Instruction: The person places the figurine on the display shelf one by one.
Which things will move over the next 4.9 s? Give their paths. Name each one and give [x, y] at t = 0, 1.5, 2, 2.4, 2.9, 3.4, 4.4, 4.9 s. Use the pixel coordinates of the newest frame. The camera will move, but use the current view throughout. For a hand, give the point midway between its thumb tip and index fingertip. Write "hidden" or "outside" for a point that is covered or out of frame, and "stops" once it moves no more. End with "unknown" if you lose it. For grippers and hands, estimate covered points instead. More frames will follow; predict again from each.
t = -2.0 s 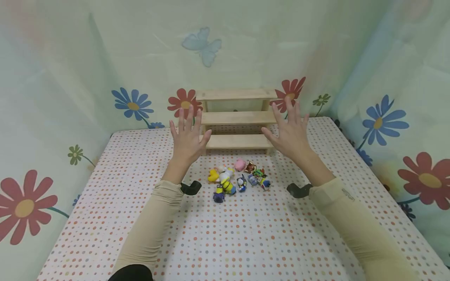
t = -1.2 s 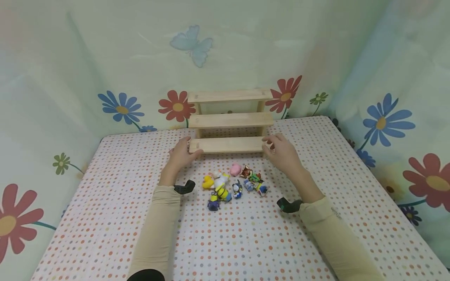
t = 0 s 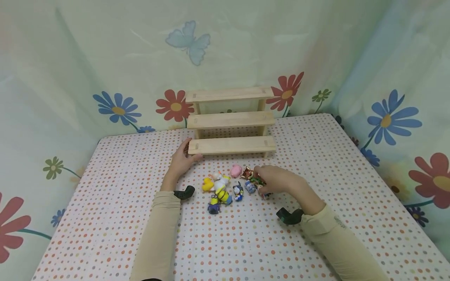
small yellow minion figurine: [264, 190] [268, 134] stops
right hand: [267, 186] [278, 131] [276, 133] [277, 134] [277, 133] [278, 127] [254, 174] [254, 173]

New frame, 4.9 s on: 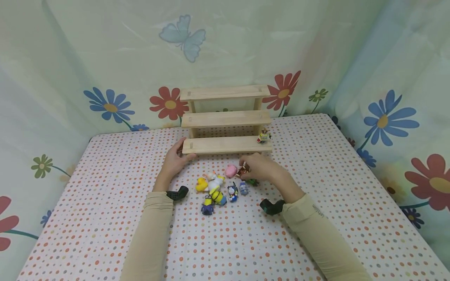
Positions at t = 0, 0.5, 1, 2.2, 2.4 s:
fox figurine in green shirt: [247, 175] [248, 169] [246, 169] [267, 113] [266, 108]
right hand: [250, 173] [251, 167] [252, 171] [274, 109] [275, 103]

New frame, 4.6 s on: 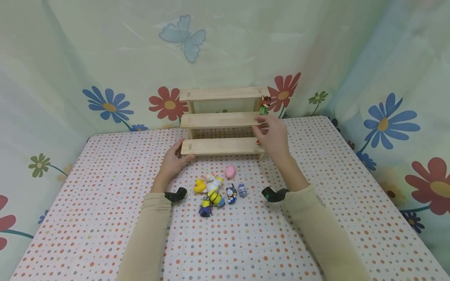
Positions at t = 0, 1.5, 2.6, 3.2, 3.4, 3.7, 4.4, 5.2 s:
round pink figurine: [230, 172] [229, 172] [228, 170] [227, 170] [222, 165] [209, 150] [193, 143] [190, 143]
right hand: [264, 124] [240, 171] [236, 171] [233, 171] [227, 166] [216, 151] [199, 143] [199, 143]

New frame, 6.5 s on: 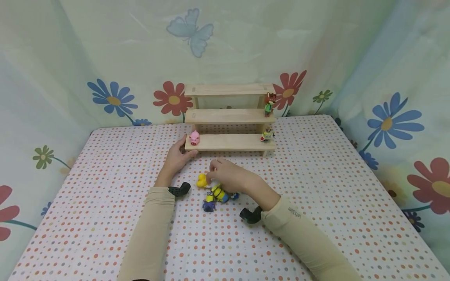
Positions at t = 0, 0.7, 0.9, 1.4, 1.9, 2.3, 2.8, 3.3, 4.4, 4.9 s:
yellow figurine with white hood: [214, 182] [222, 174] [224, 171] [230, 166] [231, 168] [233, 168] [231, 163] [232, 149] [247, 133] [249, 131]
right hand: [225, 184] [234, 175] [234, 171] [238, 165] [238, 165] [240, 168] [240, 163] [242, 151] [258, 134] [261, 132]

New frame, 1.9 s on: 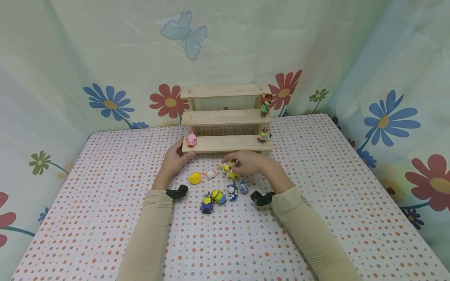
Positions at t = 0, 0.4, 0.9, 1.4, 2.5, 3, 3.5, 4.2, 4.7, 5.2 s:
yellow figurine with white hood: [229, 169] [231, 169] [229, 164] [229, 150] [244, 134] [246, 132] stops
right hand: [236, 166] [238, 169] [238, 164] [239, 151] [256, 135] [258, 132] [258, 132] unknown

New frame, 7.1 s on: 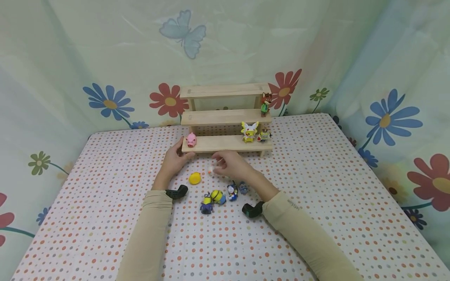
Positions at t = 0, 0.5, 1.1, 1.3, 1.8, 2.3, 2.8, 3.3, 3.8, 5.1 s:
tiny white and pink figurine: [215, 172] [214, 173] [215, 172] [218, 170] [221, 166] [220, 146] [206, 138] [204, 140] stops
right hand: [222, 165] [222, 175] [225, 175] [229, 175] [231, 172] [224, 147] [212, 138] [210, 138] stops

